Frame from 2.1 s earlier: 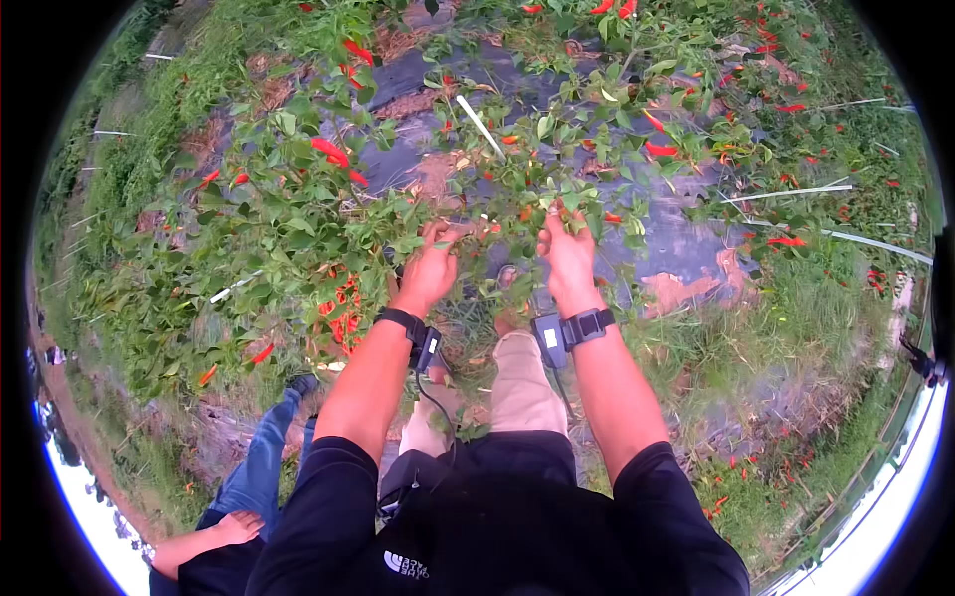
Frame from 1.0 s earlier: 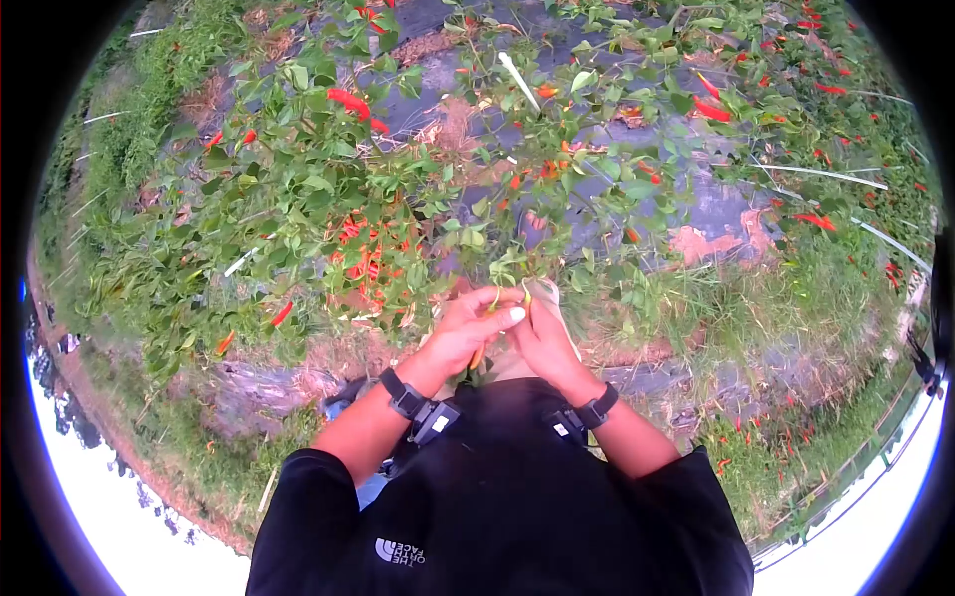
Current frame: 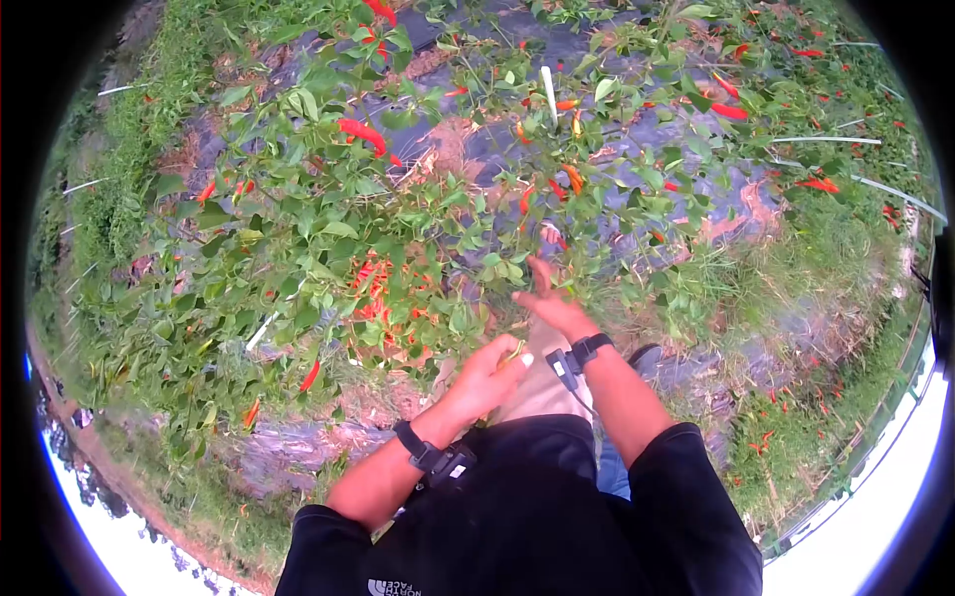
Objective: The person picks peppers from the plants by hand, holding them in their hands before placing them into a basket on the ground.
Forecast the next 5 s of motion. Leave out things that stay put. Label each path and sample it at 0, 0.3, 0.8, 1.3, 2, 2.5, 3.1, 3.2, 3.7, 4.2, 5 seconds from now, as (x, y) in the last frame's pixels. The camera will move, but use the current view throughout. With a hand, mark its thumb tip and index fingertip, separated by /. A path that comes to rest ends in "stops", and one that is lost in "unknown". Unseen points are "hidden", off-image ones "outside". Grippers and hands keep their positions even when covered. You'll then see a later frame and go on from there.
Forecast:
bunch of orange and red chili peppers: (512, 355) (510, 296) (541, 313) (526, 375) (511, 307) (560, 260) (586, 347) (618, 348) (657, 337) (675, 330) (668, 328)
left hand: (527, 353)/(525, 359) (511, 290)/(513, 276) (555, 315)/(543, 307) (548, 338)/(551, 345) (532, 263)/(527, 267) (590, 243)/(582, 247) (604, 298)/(591, 309) (635, 306)/(627, 309) (676, 301)/(677, 296) (690, 322)/(684, 309) (678, 290)/(679, 290)
right hand: (535, 281)/(539, 265) (518, 257)/(518, 256) (557, 276)/(553, 264) (547, 280)/(551, 274) (595, 180)/(589, 183) (587, 210)/(578, 209) (715, 210)/(722, 192) (685, 213)/(689, 186) (707, 272)/(698, 281) (713, 278)/(705, 271) (703, 215)/(710, 203)

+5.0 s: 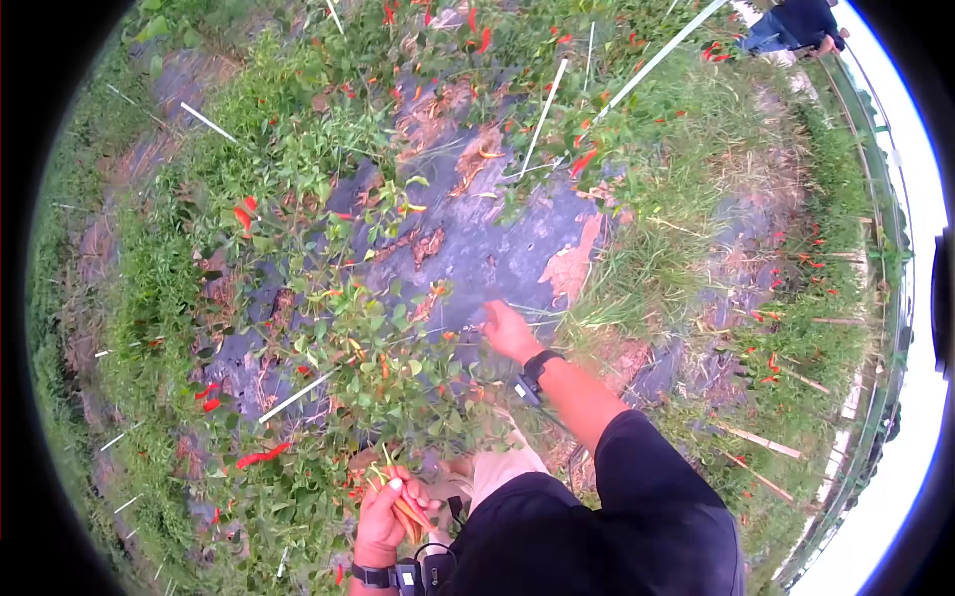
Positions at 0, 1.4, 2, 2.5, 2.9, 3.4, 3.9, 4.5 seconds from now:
bunch of orange and red chili peppers: (401, 504) (356, 574) (408, 522) (386, 541) (344, 594) outside (277, 582) outside
long red chili pepper: (254, 459) (254, 459) (254, 459) (254, 459) (254, 459) (299, 488) (291, 561) hidden
pair of red chili peppers: (245, 213) (245, 213) (245, 213) (245, 213) (245, 213) hidden hidden (227, 403)
left hand: (397, 477)/(404, 473) (321, 545)/(321, 535) (383, 477)/(387, 467) (359, 514)/(362, 500) (315, 579)/(320, 567) (289, 584)/(291, 578) (255, 564)/(257, 549) outside/(306, 589)
right hand: (485, 321)/(488, 301) (362, 332)/(352, 319) (417, 394)/(413, 407) (335, 495)/(330, 497) (243, 470)/(232, 455) (248, 506)/(261, 502) (219, 512)/(223, 511) (219, 434)/(212, 425)

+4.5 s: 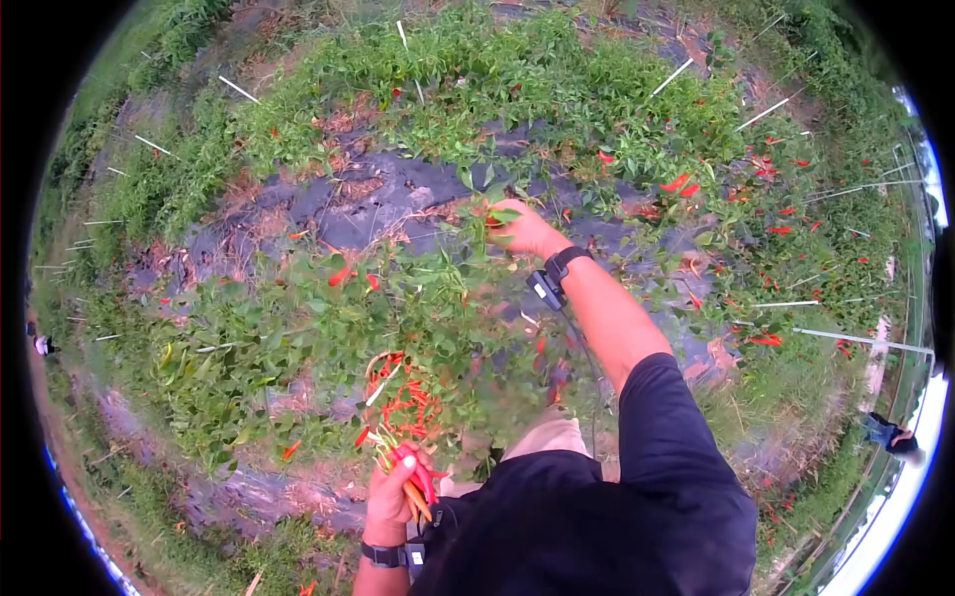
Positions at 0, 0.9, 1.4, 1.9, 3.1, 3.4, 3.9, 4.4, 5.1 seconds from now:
bunch of orange and red chili peppers: (413, 475) (473, 454) (559, 452) (506, 469) (498, 445) (549, 441) (535, 456) (513, 444) (510, 442)
pair of red chili peppers: (494, 222) (577, 363) (563, 439) hidden hidden hidden hidden hidden hidden
left hand: (410, 456)/(414, 444) (474, 424)/(483, 411) (564, 424)/(568, 413) (496, 449)/(499, 434) (498, 411)/(499, 402) (561, 420)/(560, 410) (541, 439)/(538, 422) (519, 429)/(518, 413) (513, 428)/(510, 416)
right hand: (481, 236)/(477, 221) (565, 324)/(554, 337) (565, 401)/(553, 389) (490, 307)/(490, 298) (528, 353)/(517, 357) (564, 386)/(546, 383) (611, 280)/(601, 281) (653, 248)/(644, 249) (573, 291)/(566, 286)

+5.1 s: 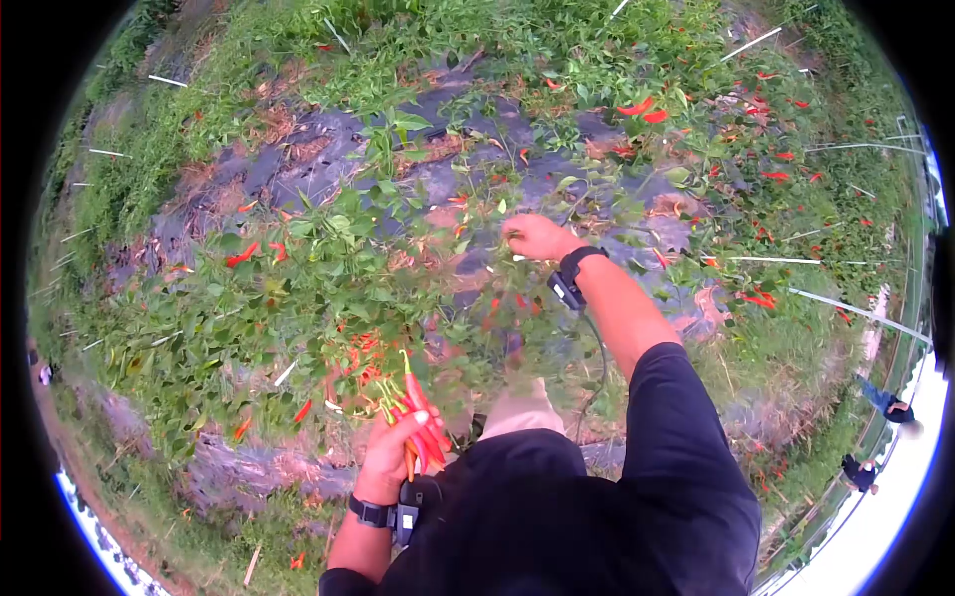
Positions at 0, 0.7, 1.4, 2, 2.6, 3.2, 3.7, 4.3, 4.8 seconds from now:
bunch of orange and red chili peppers: (419, 426) (532, 424) (416, 551) (419, 539) (371, 460) hidden hidden hidden hidden
left hand: (420, 411)/(422, 395) (533, 403)/(540, 374) (419, 546)/(414, 533) (406, 538)/(410, 524) (361, 447)/(364, 444) (402, 464)/(404, 453) (513, 484)/(519, 472) (609, 348)/(610, 348) (595, 361)/(597, 364)
right hand: (512, 240)/(505, 235) (586, 375)/(582, 387) (551, 436)/(546, 437) (399, 500)/(394, 501) (370, 430)/(372, 425) (539, 466)/(535, 461) (610, 374)/(613, 368) (635, 368)/(631, 359) (615, 380)/(614, 373)

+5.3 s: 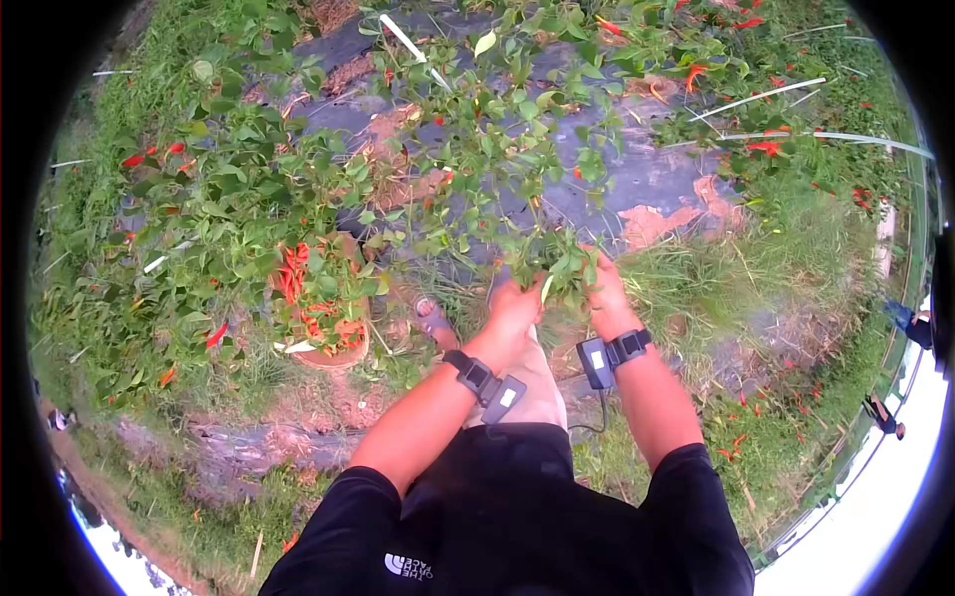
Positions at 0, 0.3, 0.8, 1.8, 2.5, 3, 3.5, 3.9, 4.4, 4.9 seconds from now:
small handful of orange and red chili peppers: (571, 290) (553, 298) (524, 310) (494, 315) (486, 312) (508, 298) (520, 300) (530, 302) (493, 323) (435, 264)
left hand: (544, 278)/(550, 288) (534, 278)/(533, 273) (534, 292)/(533, 288) (500, 320)/(505, 299) (501, 320)/(503, 301) (521, 292)/(521, 293) (551, 257)/(551, 246) (545, 264)/(545, 260) (490, 286)/(489, 286) (426, 241)/(421, 237)
right hand: (570, 260)/(572, 245) (542, 268)/(542, 257) (556, 259)/(561, 249) (558, 261)/(563, 243) (551, 151)/(558, 135) (557, 189)/(557, 174) (603, 234)/(598, 225) (563, 271)/(558, 257) (577, 139)/(583, 127) (592, 143)/(597, 139)

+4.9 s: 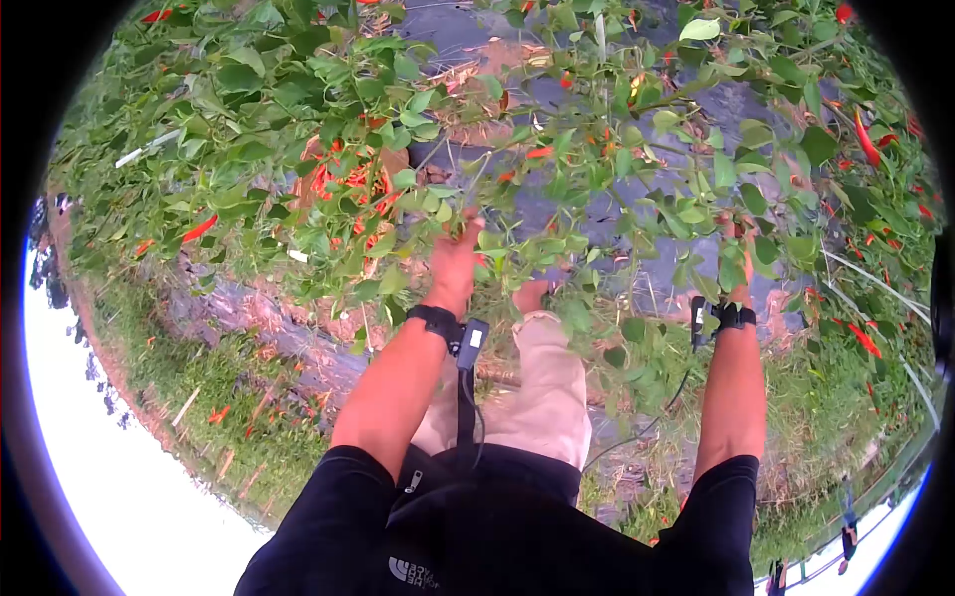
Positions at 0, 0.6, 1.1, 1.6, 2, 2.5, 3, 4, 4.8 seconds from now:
small handful of orange and red chili peppers: (476, 250) (477, 261) (448, 302) (444, 382) (446, 389) (419, 405) (301, 274) hidden hidden
left hand: (479, 221)/(476, 210) (474, 226)/(473, 225) (473, 257)/(482, 254) (460, 342)/(466, 346) (469, 351)/(474, 345) (441, 379)/(444, 381) (300, 262)/(306, 262) (533, 290)/(529, 288) (530, 187)/(522, 181)
right hand: (719, 218)/(725, 214) (747, 265)/(748, 254) (720, 293)/(735, 282) (642, 343)/(646, 331) (488, 333)/(482, 328) (566, 300)/(562, 309) (576, 257)/(595, 248) (591, 235)/(602, 217) (589, 221)/(601, 198)

